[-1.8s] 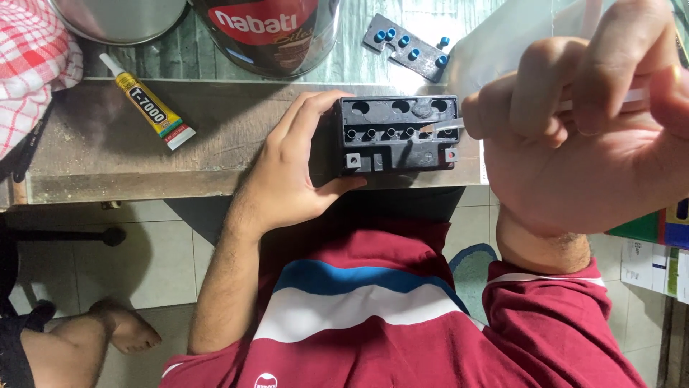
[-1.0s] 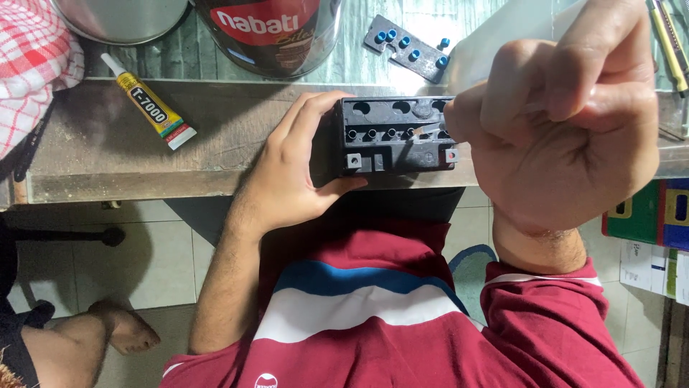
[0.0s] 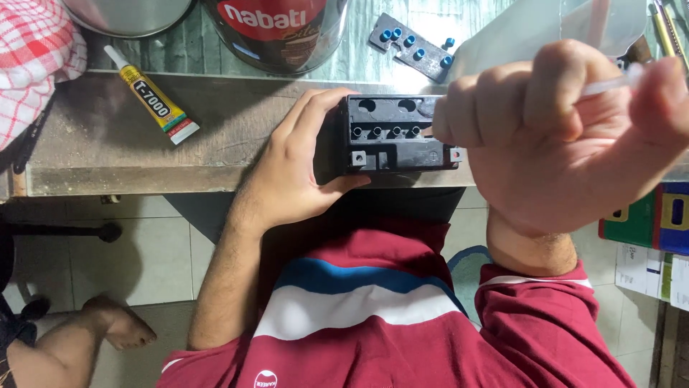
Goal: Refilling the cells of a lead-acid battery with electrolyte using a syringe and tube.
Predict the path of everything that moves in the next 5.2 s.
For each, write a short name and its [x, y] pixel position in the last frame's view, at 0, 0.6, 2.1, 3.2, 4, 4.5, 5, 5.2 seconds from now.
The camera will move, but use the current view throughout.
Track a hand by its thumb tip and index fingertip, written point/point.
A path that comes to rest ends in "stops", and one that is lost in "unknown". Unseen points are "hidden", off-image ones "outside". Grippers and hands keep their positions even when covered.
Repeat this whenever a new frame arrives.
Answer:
thin clear plastic syringe: [506, 110] [463, 110] [450, 110] [414, 116] [416, 117] [531, 45] outside outside
left hand: [373, 175]/[352, 93] [374, 173]/[353, 92] [372, 174]/[352, 93] [372, 174]/[352, 92] [374, 173]/[353, 93] [379, 180]/[359, 79] [502, 96]/[500, 29] [597, 35]/outside
right hand: [663, 68]/[557, 128] [579, 74]/[506, 125] [550, 78]/[505, 94] [499, 89]/[469, 98] [474, 97]/[463, 106] unknown

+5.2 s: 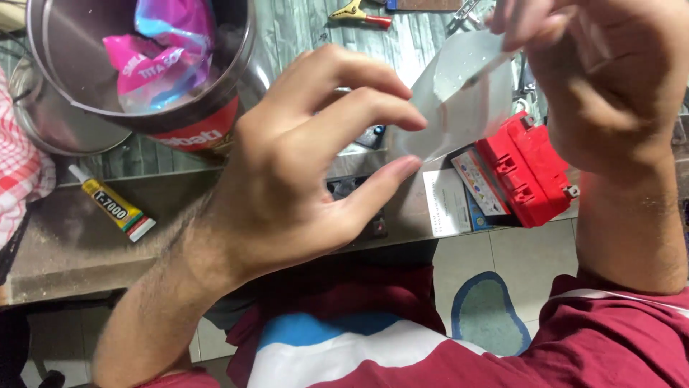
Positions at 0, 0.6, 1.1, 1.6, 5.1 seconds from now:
thin clear plastic syringe: [506, 56] [474, 92] [479, 80] [467, 78] [466, 57]
left hand: [420, 153]/[408, 127] [479, 93]/[472, 23] [495, 87]/[507, 12] [470, 85]/[465, 78] [466, 68]/[456, 69]
right hand: [544, 14]/[519, 38] [477, 85]/[470, 88] [486, 78]/[487, 81] [470, 87]/[487, 81] unknown

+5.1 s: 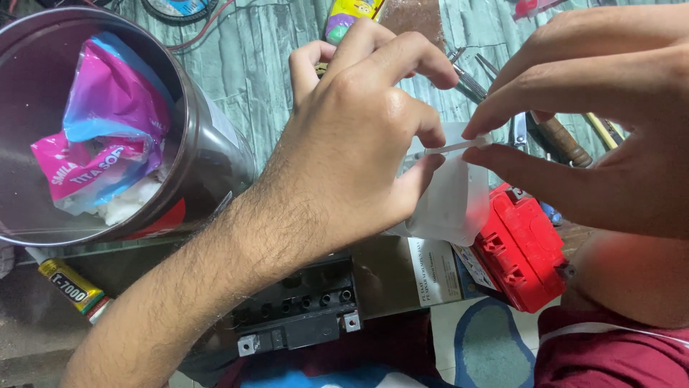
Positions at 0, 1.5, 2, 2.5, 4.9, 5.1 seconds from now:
thin clear plastic syringe: [439, 150] hidden hidden [497, 140] [420, 355] outside
left hand: [441, 160]/[428, 165] [417, 161]/[428, 157] [417, 156]/[434, 152] [423, 246]/[431, 224] [265, 372]/[225, 292] [265, 371]/[225, 289]

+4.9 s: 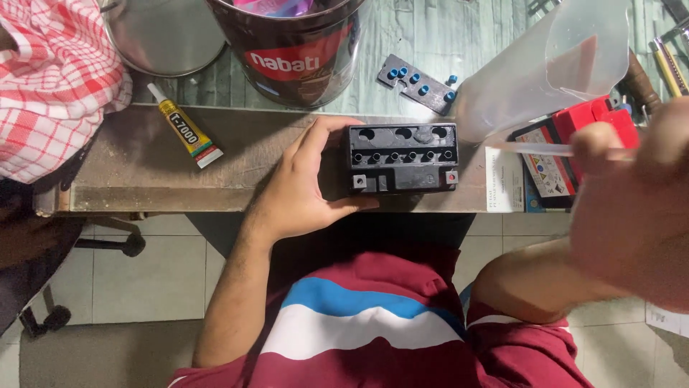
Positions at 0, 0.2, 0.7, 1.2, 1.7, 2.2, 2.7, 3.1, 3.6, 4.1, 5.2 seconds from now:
thin clear plastic syringe: [571, 151] [508, 150] [497, 154] [482, 157] [479, 158] [514, 161] [496, 156] [486, 157] [518, 157] [505, 156] [448, 156]
right hand: outside [684, 221]/[642, 189] [675, 193]/[590, 173] [639, 177]/[555, 173] [611, 157]/[554, 171] outside/[601, 179] [632, 152]/[575, 168] [595, 152]/[569, 174] [667, 169]/[610, 182] [616, 149]/[599, 157] [542, 156]/[538, 158]

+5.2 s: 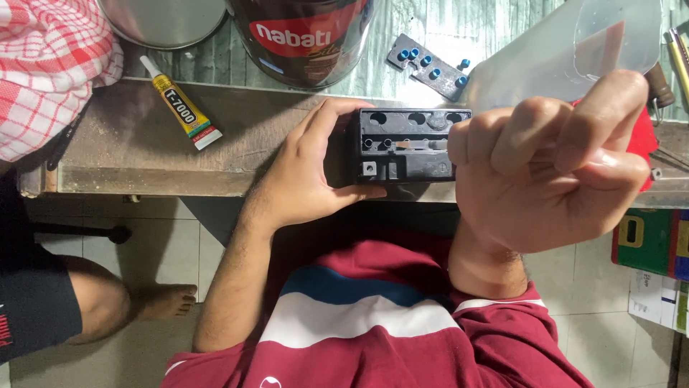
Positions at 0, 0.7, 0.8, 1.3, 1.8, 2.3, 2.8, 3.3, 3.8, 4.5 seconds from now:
thin clear plastic syringe: [474, 144] [498, 144] [531, 146] [558, 149] [542, 144] [542, 144] [528, 136] [530, 137] [530, 138] [477, 137]
right hand: [581, 147]/[575, 149] [618, 152]/[612, 159] outside/[649, 190] outside/[663, 179] [649, 142]/[652, 153] [645, 141]/[651, 154] [622, 134]/[551, 152] [631, 129]/[557, 162] [627, 133]/[567, 157] [610, 129]/[523, 165]

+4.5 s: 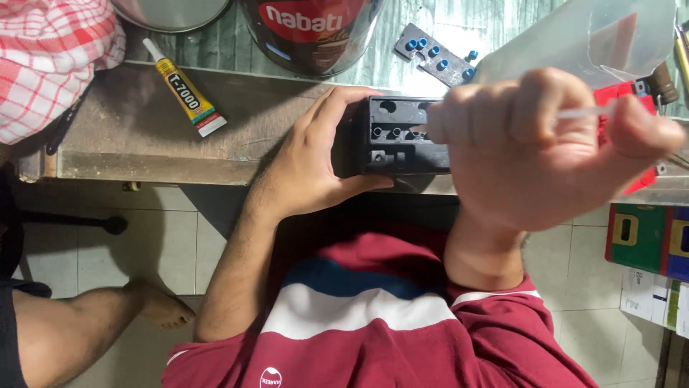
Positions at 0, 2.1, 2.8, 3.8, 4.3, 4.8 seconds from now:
thin clear plastic syringe: [495, 121] [634, 50] [602, 68] [610, 67] [619, 64] [604, 58]
left hand: [395, 181]/[377, 94] [637, 90]/[645, 15] [601, 84]/[589, 65] [592, 91]/[582, 72] [590, 83]/[579, 73] [584, 89]/[574, 66]
right hand: [640, 109]/[540, 151] [643, 32]/[644, 26] [592, 57]/[624, 58] [642, 40]/[676, 40] [650, 24]/[671, 30] [622, 17]/[656, 20]

